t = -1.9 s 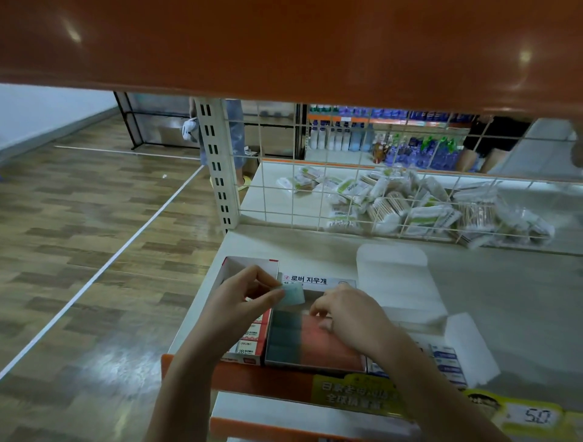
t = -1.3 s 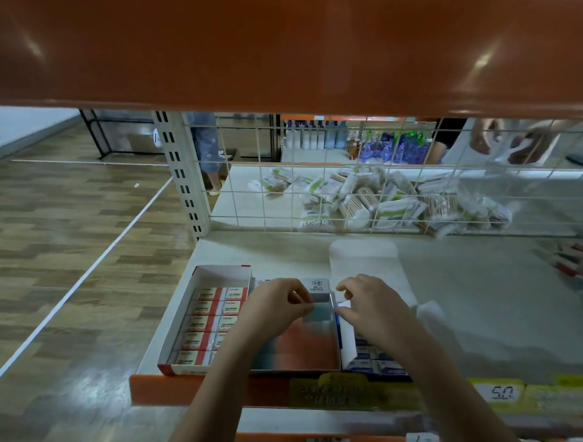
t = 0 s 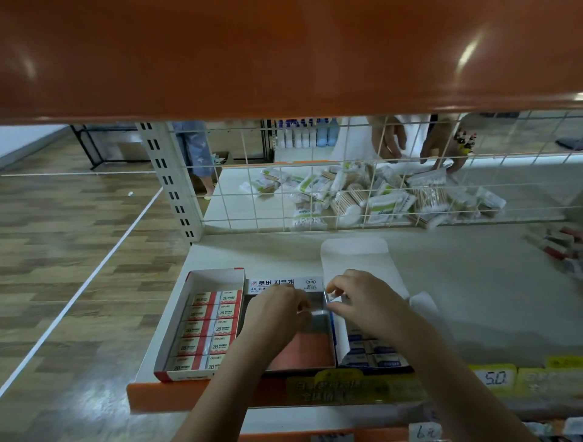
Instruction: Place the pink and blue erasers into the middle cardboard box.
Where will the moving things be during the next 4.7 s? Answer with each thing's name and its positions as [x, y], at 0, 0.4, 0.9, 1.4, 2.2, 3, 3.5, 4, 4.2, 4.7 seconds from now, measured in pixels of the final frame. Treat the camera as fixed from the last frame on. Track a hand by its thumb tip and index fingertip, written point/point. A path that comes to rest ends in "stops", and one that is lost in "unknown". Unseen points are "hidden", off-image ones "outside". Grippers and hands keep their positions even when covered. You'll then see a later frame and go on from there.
white eraser in blue-striped sleeve: hidden hidden hidden outside outside [470, 285] [353, 293] [334, 298] [333, 297] [382, 315]
white eraser in blue-striped sleeve: hidden hidden hidden outside outside [511, 284] [381, 310] [349, 323] [346, 324] hidden
left hand: [312, 300]/[315, 297] [419, 252]/[412, 234] outside outside outside [462, 287]/[472, 274] [349, 293]/[350, 281] [329, 296]/[331, 284] [328, 296]/[330, 283] [383, 305]/[379, 289]
right hand: [322, 296]/[320, 285] [417, 263]/[410, 239] outside outside outside [509, 288]/[514, 280] [376, 306]/[368, 294] [349, 313]/[340, 306] [346, 315]/[336, 308] [415, 295]/[408, 290]

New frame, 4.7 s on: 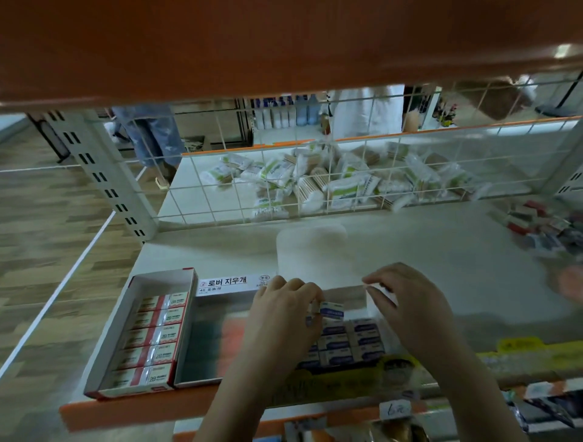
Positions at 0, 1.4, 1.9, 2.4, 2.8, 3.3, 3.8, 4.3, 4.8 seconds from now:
pink eraser: [565, 285] [565, 285] [561, 286] [557, 288] [521, 276] [406, 279] [255, 290] [194, 302] [179, 303]
pink eraser: [577, 277] [577, 277] [577, 277] [572, 276] [565, 269] [466, 272] [302, 279] [220, 305] [211, 307]
left hand: [332, 301]/[330, 284] [381, 262]/[375, 249] [572, 292]/[557, 258] outside/[551, 263] [544, 281]/[534, 263] [418, 295]/[423, 266] [255, 304]/[258, 277] [192, 311]/[195, 287] [172, 314]/[175, 290]
right hand: [368, 286]/[362, 282] [410, 269]/[400, 247] [569, 289]/[558, 262] outside/[570, 260] [564, 273]/[553, 253] [464, 286]/[454, 261] [290, 290]/[286, 264] [205, 304]/[204, 285] [207, 303]/[201, 284]

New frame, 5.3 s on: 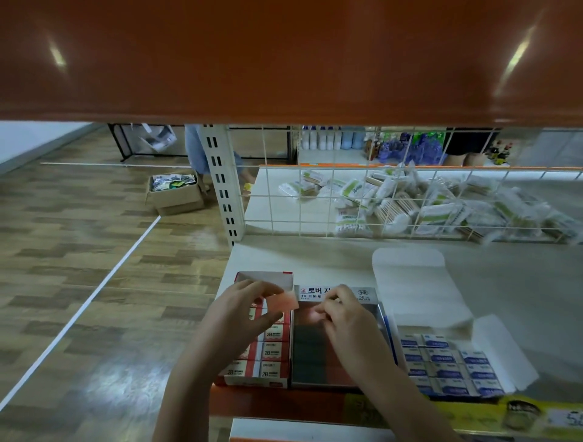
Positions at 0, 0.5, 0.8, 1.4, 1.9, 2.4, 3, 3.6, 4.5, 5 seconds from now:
pink eraser: [282, 302] [287, 310] [288, 308] [292, 307] [288, 306] [289, 310] [349, 319] [353, 323] hidden hidden
left hand: [283, 308]/[287, 285] [289, 316]/[292, 293] [290, 314]/[292, 291] [292, 314]/[294, 293] [288, 313]/[291, 293] [288, 317]/[291, 292] [347, 314]/[352, 292] [347, 309]/[346, 298] [350, 303]/[351, 295] [580, 306]/[563, 271]
right hand: [314, 310]/[309, 304] [322, 313]/[311, 300] [321, 315]/[310, 301] [313, 318]/[305, 304] [311, 315]/[302, 303] [311, 314]/[303, 305] [382, 296]/[380, 282] [392, 303]/[385, 295] [396, 293]/[387, 281] [564, 294]/[558, 264]

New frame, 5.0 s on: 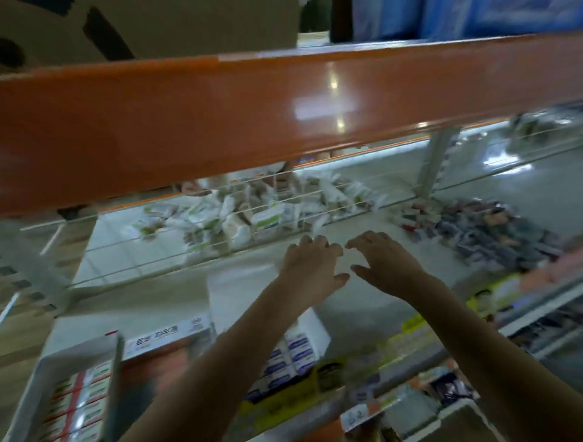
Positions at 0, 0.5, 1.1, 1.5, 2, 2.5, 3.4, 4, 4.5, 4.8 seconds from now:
pink eraser: hidden hidden [492, 219] [492, 218] [472, 211] [358, 240] [136, 340] [122, 358] [124, 356] [130, 354]
blue eraser: hidden hidden [514, 229] [523, 229] [501, 213] [387, 236] [173, 343] [190, 349] stops
left hand: [350, 270]/[341, 244] [464, 256]/[450, 234] [495, 223]/[490, 205] [491, 218]/[489, 209] [466, 217]/[472, 206] [344, 238]/[357, 245] [129, 340]/[134, 336] [112, 356]/[119, 353] [114, 355]/[120, 351] [120, 354]/[125, 350]
right hand: [348, 261]/[343, 238] [473, 248]/[469, 234] [509, 232]/[511, 216] [523, 229]/[517, 218] [504, 221]/[499, 211] [388, 241]/[383, 229] [192, 344]/[164, 335] [189, 348]/[179, 326] [193, 340]/[186, 323] [189, 342]/[186, 323]

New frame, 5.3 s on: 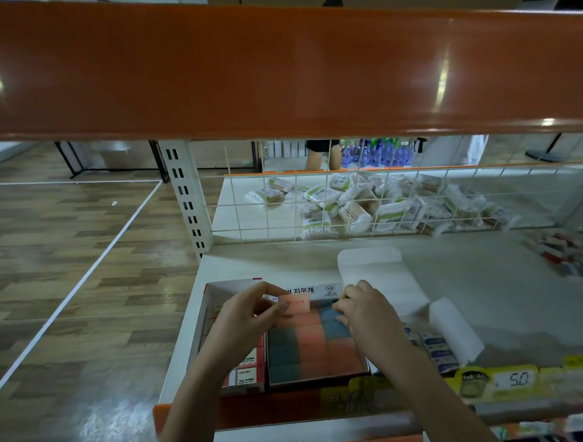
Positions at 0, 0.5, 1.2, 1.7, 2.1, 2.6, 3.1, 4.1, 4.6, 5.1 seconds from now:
pink eraser: [294, 303] [295, 312] hidden hidden hidden hidden hidden hidden [280, 316] [280, 316]
white eraser in blue-striped sleeve: hidden hidden hidden hidden hidden hidden outside [509, 283] [406, 310] [400, 318]
white eraser in blue-striped sleeve: hidden hidden hidden hidden hidden hidden outside [547, 276] [439, 313] [428, 323]
left hand: [288, 300]/[291, 298] [295, 302]/[299, 296] [297, 303]/[293, 296] [319, 290]/[314, 280] [496, 268]/[489, 247] outside outside [514, 284]/[510, 271] [413, 304]/[411, 288] [407, 313]/[403, 298]
right hand: [344, 352]/[342, 335] [338, 303]/[329, 302] [339, 344]/[337, 332] [336, 291]/[329, 289] [506, 271]/[499, 252] outside outside [541, 283]/[534, 271] [429, 309]/[415, 299] [422, 308]/[405, 302]

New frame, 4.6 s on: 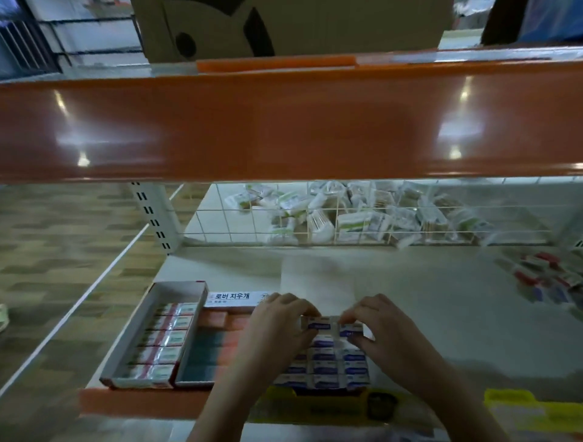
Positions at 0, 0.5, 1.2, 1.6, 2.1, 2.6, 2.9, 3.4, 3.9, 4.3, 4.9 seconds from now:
white eraser in blue-striped sleeve: [316, 324] [314, 331] [324, 332] [332, 336] hidden hidden hidden hidden hidden hidden hidden
white eraser in blue-striped sleeve: [351, 330] [347, 339] [348, 345] [350, 344] hidden hidden hidden hidden hidden hidden hidden
left hand: [322, 319]/[327, 303] [318, 327]/[323, 312] [328, 325]/[331, 310] [329, 324]/[338, 311] [344, 323]/[351, 309] [336, 322]/[343, 318] [337, 318]/[344, 318] [367, 315]/[365, 310] [518, 295]/[507, 280] outside outside
right hand: [340, 325]/[330, 314] [343, 323]/[331, 316] [335, 329]/[328, 325] [362, 337]/[357, 330] [372, 320]/[371, 303] [373, 321]/[372, 303] [373, 322]/[374, 306] [382, 314]/[382, 300] [508, 310]/[506, 286] outside outside

